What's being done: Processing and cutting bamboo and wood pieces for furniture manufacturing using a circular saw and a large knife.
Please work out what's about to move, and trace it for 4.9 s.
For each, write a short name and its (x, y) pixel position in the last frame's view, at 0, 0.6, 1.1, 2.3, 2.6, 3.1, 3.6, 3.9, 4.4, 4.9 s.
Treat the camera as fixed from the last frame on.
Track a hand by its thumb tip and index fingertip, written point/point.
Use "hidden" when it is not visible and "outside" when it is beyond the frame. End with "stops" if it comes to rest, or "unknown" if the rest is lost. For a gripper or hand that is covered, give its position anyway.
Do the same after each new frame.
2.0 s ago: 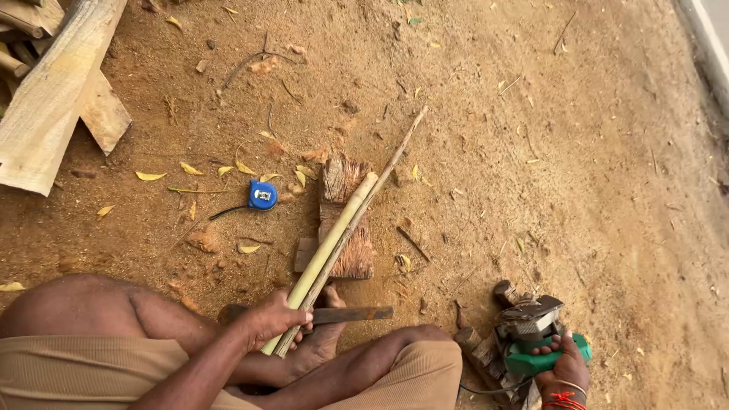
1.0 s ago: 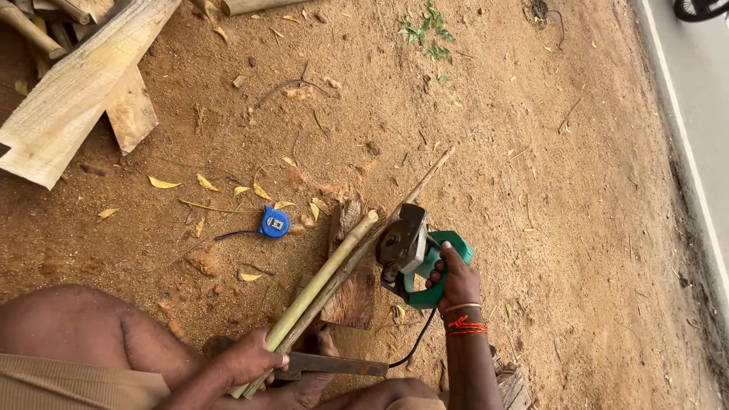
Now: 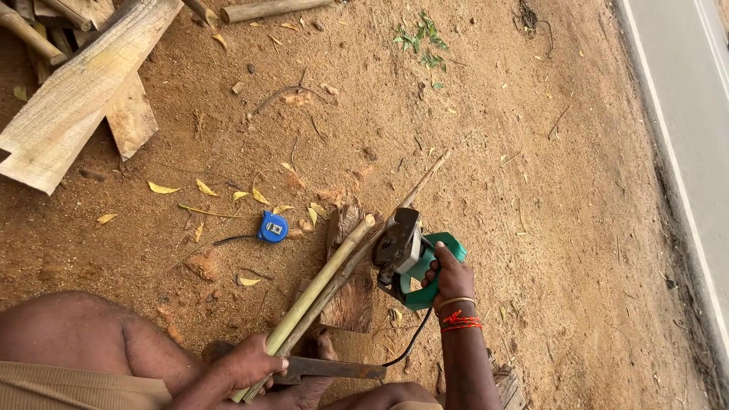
green circular saw: (415, 259) (413, 259) (414, 258) (411, 255) (410, 255) (409, 252) (408, 253) (457, 263) (517, 386) outside
thick green bamboo piece: (305, 300) (306, 298) (308, 298) (307, 297) (307, 296) (307, 295) (305, 296) (302, 292) (309, 285) (313, 273)
thin grey-brown bamboo stick: (344, 273) (345, 272) (345, 273) (344, 272) (344, 271) (344, 270) (316, 303) (314, 300) (315, 297) (321, 288)
right hand: (439, 243)/(436, 255) (438, 243)/(432, 252) (436, 241)/(431, 252) (433, 241)/(429, 251) (430, 241)/(427, 251) (428, 237)/(425, 250) (429, 237)/(428, 250) (491, 265)/(480, 271) (565, 393)/(552, 395) outside

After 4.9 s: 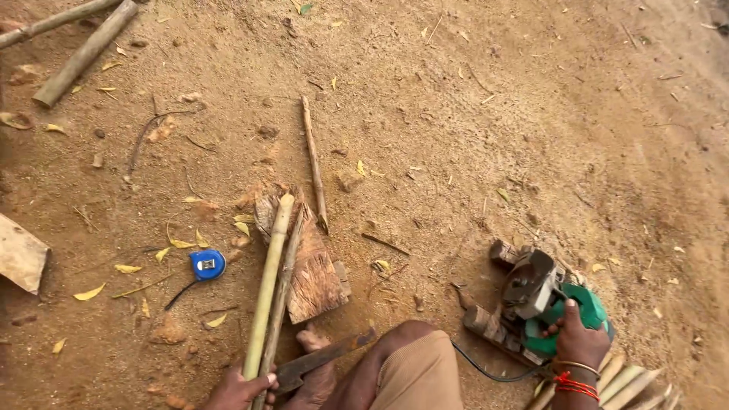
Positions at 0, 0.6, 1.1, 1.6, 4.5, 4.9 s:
thick green bamboo piece: (268, 290) (275, 291) (281, 291) (278, 321) outside outside
thin grey-brown bamboo stick: (282, 298) (289, 297) (295, 296) (294, 321) hidden hidden
short brown bamboo stick: (314, 163) (314, 138) (328, 233) (312, 308) outside outside
right hand: (570, 304)/(579, 314) (321, 187)/(335, 186) (362, 234)/(331, 221) (306, 331)/(312, 304) outside/(297, 389) outside

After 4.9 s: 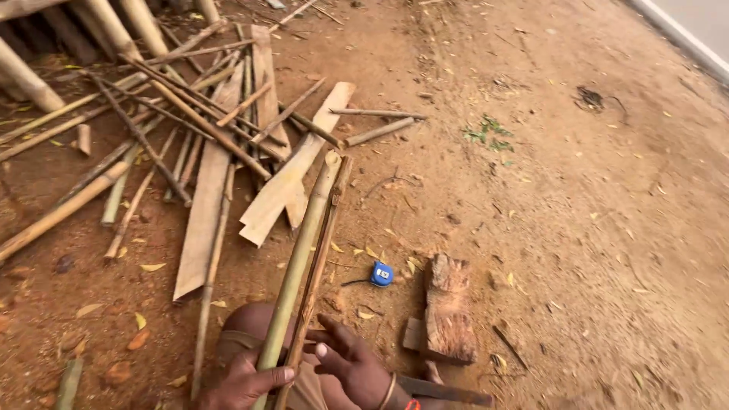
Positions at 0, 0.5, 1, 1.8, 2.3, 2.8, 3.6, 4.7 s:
thick green bamboo piece: (296, 273) (390, 302) (376, 296) (253, 225) (150, 291) (209, 201) (312, 227) (376, 262)
short brown bamboo stick: (318, 273) (405, 319) (395, 312) (603, 405) outside outside (524, 335) (458, 336)
left hand: (292, 363)/(298, 331) (384, 371)/(387, 363) (381, 361)/(384, 353) (275, 306)/(269, 304) (182, 341)/(170, 353) (216, 285)/(196, 289) (314, 278)/(293, 277) (394, 322)/(383, 305)
right hand: (323, 346)/(328, 317) (388, 352)/(383, 342) (382, 338)/(376, 327) outside unknown

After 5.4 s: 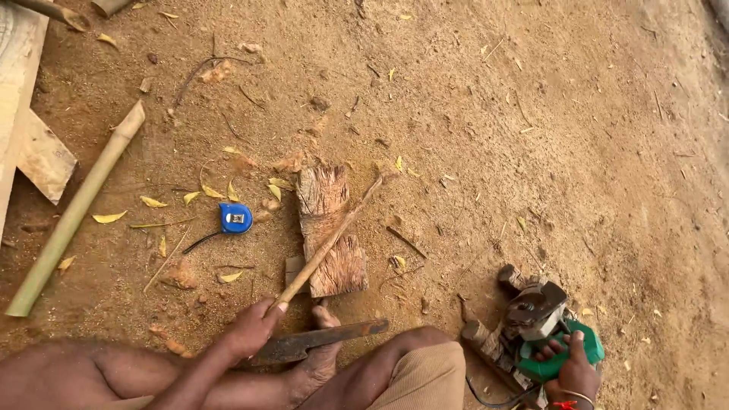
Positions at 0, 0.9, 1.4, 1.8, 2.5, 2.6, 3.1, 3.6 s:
green circular saw: (549, 333) (412, 197) (404, 198) (403, 198) (400, 199) (399, 201) (399, 195) (407, 170)
short brown bamboo stick: (327, 245) (325, 243) (321, 245) (322, 245) (326, 247) (324, 250) (327, 251) (327, 262)
left hand: (282, 306)/(279, 315) (285, 303)/(279, 306) (286, 305)/(280, 310) (286, 307)/(281, 311) (293, 309)/(286, 312) (294, 308)/(288, 312) (298, 311)/(290, 316) (290, 320)/(285, 313)
right hand: (578, 331)/(565, 340) (432, 178)/(431, 186) (421, 177)/(422, 187) (418, 178)/(419, 186) (413, 177)/(416, 190) (412, 177)/(415, 191) (413, 171)/(414, 185) (423, 154)/(422, 167)

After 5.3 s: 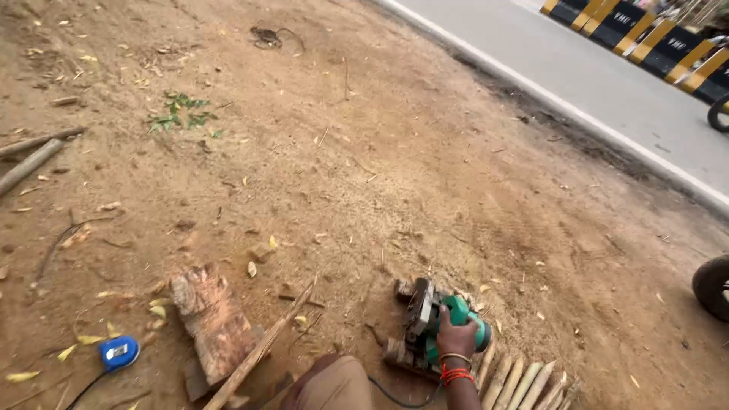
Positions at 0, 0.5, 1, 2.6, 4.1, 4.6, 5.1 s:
green circular saw: (444, 323) (457, 307) stops
short brown bamboo stick: hidden (310, 346) (265, 337) (212, 324) hidden (465, 339) hidden
large machete knife: (216, 404) (216, 404) (216, 404) (245, 270) (240, 330) stops
right hand: (446, 306)/(481, 321) (333, 324)/(331, 328) (291, 333)/(291, 330) (265, 353)/(278, 348) unknown

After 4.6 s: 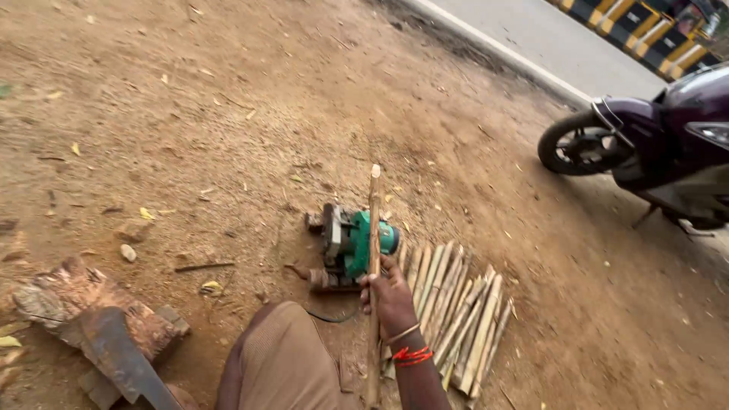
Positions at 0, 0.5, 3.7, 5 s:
thick green bamboo piece: outside outside hidden (197, 341)
right hand: (372, 282)/(378, 267) (389, 326)/(391, 303) unknown

